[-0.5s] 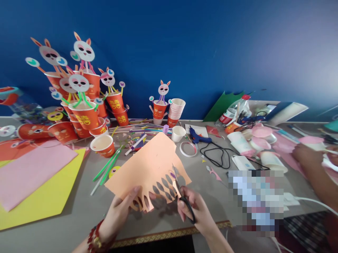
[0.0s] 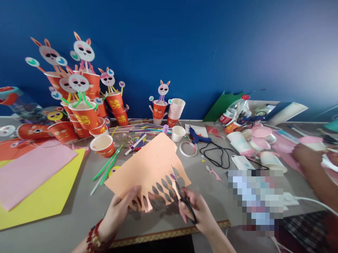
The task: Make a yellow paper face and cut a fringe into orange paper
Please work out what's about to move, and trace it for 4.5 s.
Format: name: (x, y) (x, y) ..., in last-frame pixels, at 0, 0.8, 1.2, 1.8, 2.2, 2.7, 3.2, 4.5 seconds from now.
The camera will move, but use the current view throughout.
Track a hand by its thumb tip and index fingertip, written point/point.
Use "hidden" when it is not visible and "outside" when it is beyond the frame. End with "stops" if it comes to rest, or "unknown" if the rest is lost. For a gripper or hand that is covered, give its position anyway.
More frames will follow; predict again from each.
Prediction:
orange paper sheet: (148, 169) (149, 170) (148, 171) (148, 172) (149, 172) (149, 174) (150, 177) (147, 172)
black-handled scissors: (182, 197) (183, 199) (183, 200) (183, 200) (184, 201) (186, 201) stops
left hand: (138, 186)/(149, 195) (137, 184)/(148, 196) (136, 184)/(145, 198) (137, 183)/(146, 197) (137, 184)/(145, 198) (136, 184)/(142, 198) (137, 184)/(139, 203) (135, 182)/(140, 198)
right hand: (177, 201)/(186, 206) (179, 203)/(188, 208) (178, 206)/(191, 209) (177, 213)/(191, 211) (177, 213)/(188, 211) (179, 213)/(194, 211) (182, 214)/(196, 212) (181, 221)/(189, 216)

